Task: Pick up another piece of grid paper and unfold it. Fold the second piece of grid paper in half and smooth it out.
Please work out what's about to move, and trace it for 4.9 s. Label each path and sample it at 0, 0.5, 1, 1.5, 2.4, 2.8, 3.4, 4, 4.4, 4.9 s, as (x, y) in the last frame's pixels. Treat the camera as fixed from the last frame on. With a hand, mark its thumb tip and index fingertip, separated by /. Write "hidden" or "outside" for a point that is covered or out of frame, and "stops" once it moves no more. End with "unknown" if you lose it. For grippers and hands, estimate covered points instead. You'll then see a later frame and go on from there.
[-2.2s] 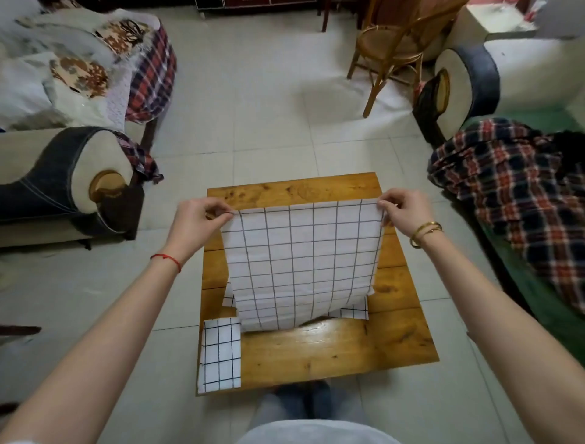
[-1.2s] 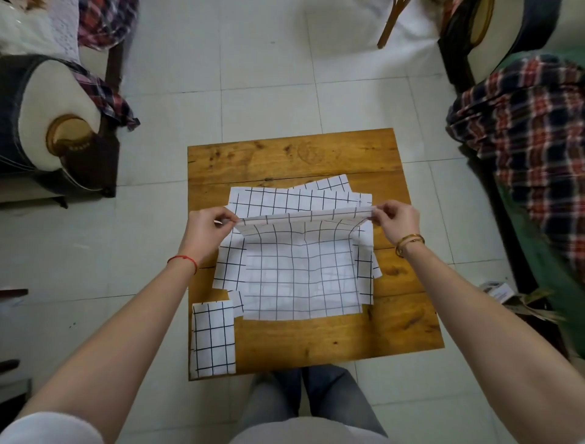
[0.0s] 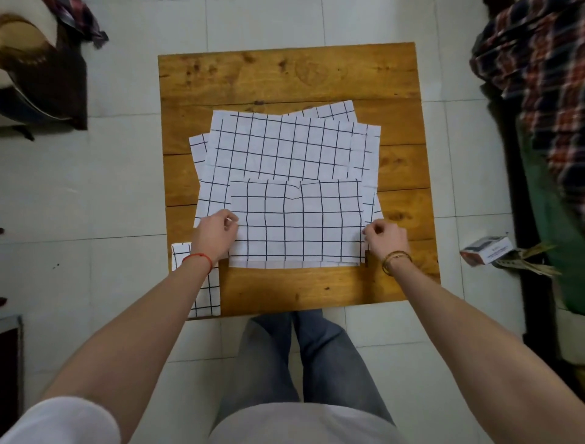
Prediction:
left hand: (232, 221)/(236, 219) (231, 185)/(226, 185) (237, 176)/(236, 188) (237, 187)/(228, 184) (250, 203)/(242, 177) (250, 204)/(243, 178) (244, 208)/(230, 203) (247, 211)/(230, 211) (244, 208)/(233, 217) (281, 206)/(276, 202)
right hand: (370, 225)/(365, 234) (361, 174)/(365, 180) (359, 177)/(361, 187) (363, 176)/(369, 177) (265, 200)/(261, 177) (345, 191)/(351, 172) (315, 206)/(318, 181) (303, 221)/(306, 188) (298, 222)/(299, 190) (283, 219)/(283, 187)

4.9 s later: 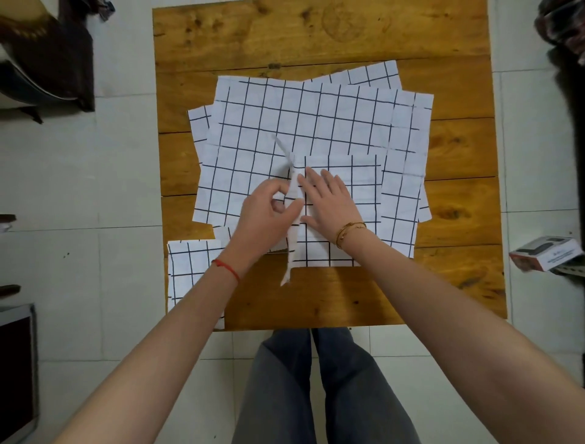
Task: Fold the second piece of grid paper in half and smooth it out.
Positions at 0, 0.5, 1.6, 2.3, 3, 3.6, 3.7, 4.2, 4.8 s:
white grid paper sheet: (315, 233) (339, 209) (341, 214) (339, 212) (337, 218) (336, 217) (338, 215) (340, 214) (342, 216)
left hand: (301, 198)/(294, 193) (356, 204)/(353, 191) (307, 206)/(306, 162) (296, 213)/(307, 164) (292, 230)/(301, 198) (289, 286)/(300, 258) (292, 275)/(302, 254) (301, 211)/(292, 206) (308, 211)/(301, 207)
right hand: (302, 214)/(304, 174) (377, 174)/(373, 203) (328, 177)/(324, 148) (359, 186)/(366, 162) (332, 196)/(328, 166) (334, 195)/(328, 167) (342, 190)/(338, 164) (384, 204)/(389, 208) (374, 206)/(380, 208)

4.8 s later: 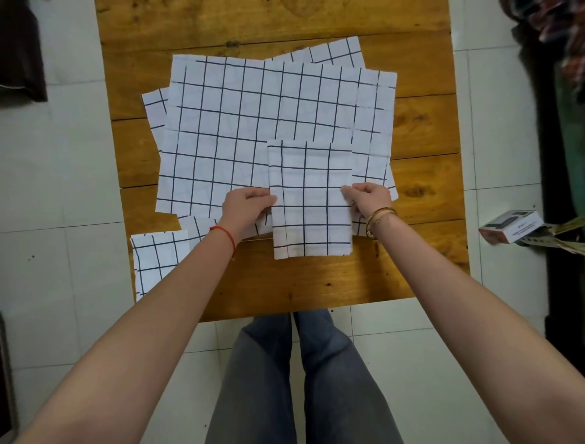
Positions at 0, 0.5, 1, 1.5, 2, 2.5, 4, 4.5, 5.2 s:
white grid paper sheet: (311, 199) (298, 195) (300, 175) (296, 170) (288, 183) (267, 182) (283, 184) stops
left hand: (275, 196)/(269, 191) (260, 188)/(257, 187) (258, 169)/(249, 170) (245, 150)/(238, 140) (249, 186)/(238, 155) (241, 189)/(241, 156) (244, 196)/(239, 192) (247, 196)/(239, 188) (254, 204)/(240, 168)
right hand: (342, 187)/(348, 189) (334, 183)/(342, 195) (344, 150)/(350, 154) (345, 132)/(348, 129) (333, 165)/(336, 156) (278, 171)/(276, 148) (318, 157)/(320, 147) (326, 161)/(329, 140) (271, 196)/(263, 168)

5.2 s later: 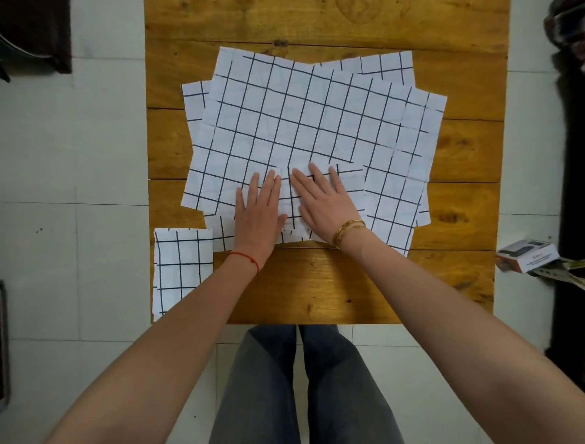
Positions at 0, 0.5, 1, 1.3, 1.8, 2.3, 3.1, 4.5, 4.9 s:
white grid paper sheet: (318, 197) (321, 196) (319, 195) (319, 195) (318, 196) (317, 195) (295, 202) (246, 268) (245, 275)
left hand: (284, 212)/(275, 174) (284, 213)/(275, 175) (275, 255)/(279, 224) (277, 254)/(280, 223) (281, 225)/(274, 209) (286, 212)/(275, 207) (276, 218)/(277, 210) (207, 289)/(203, 263) (192, 262)/(196, 241)
right hand: (302, 206)/(297, 176) (346, 194)/(351, 165) (311, 248)/(303, 221) (346, 243)/(340, 218) (346, 179)/(343, 170) (335, 164)/(330, 157) (325, 203)/(327, 199) (267, 276)/(276, 277) (287, 241)/(293, 242)

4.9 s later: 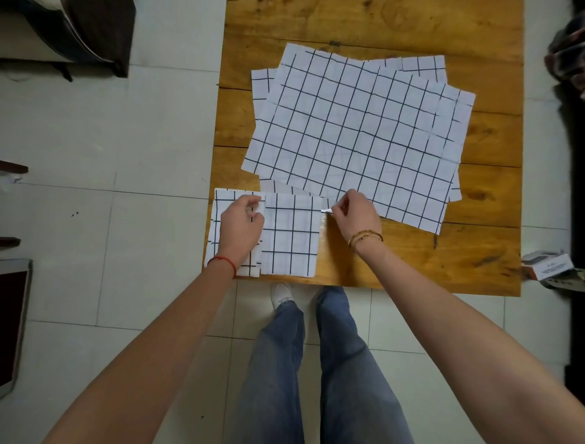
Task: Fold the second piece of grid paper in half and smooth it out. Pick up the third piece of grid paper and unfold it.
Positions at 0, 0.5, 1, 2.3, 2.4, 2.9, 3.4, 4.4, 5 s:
white grid paper sheet: (359, 136) (363, 138) (367, 138) (487, 93) (509, 75) (545, 18) outside (441, 64) (394, 113)
left hand: (253, 212)/(257, 196) (256, 165)/(265, 149) (270, 173)/(273, 152) outside outside outside unknown
right hand: (336, 203)/(340, 205) (301, 176)/(308, 160) (314, 162)/(312, 162) outside outside outside unknown

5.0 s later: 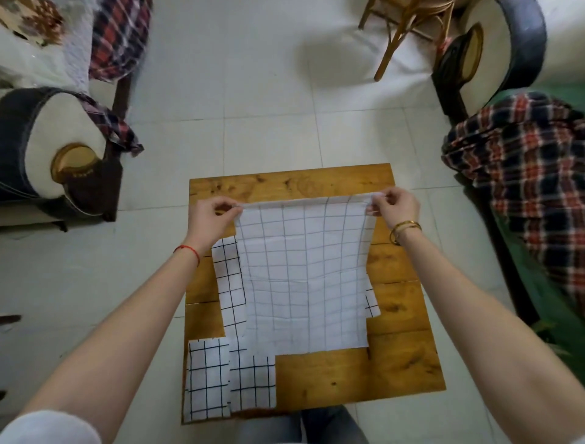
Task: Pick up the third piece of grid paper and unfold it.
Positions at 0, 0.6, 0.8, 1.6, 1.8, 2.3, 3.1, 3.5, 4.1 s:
white grid paper sheet: (306, 273) (304, 267) (302, 265) (309, 292) (315, 289) (320, 281) (317, 278) (312, 294) (305, 294)
left hand: (239, 208)/(242, 205) (239, 215)/(241, 213) (233, 213)/(235, 211) (238, 283)/(241, 286) (235, 278)/(249, 291) (282, 248)/(281, 264) (297, 228)/(297, 235) (266, 275)/(266, 279) (265, 286)/(265, 283)
right hand: (376, 197)/(375, 200) (372, 206)/(372, 209) (373, 206)/(373, 205) (384, 258)/(372, 261) (384, 269)/(376, 274) (368, 286)/(372, 291) (349, 298)/(355, 298) (369, 306)/(372, 308) (337, 249)/(342, 249)

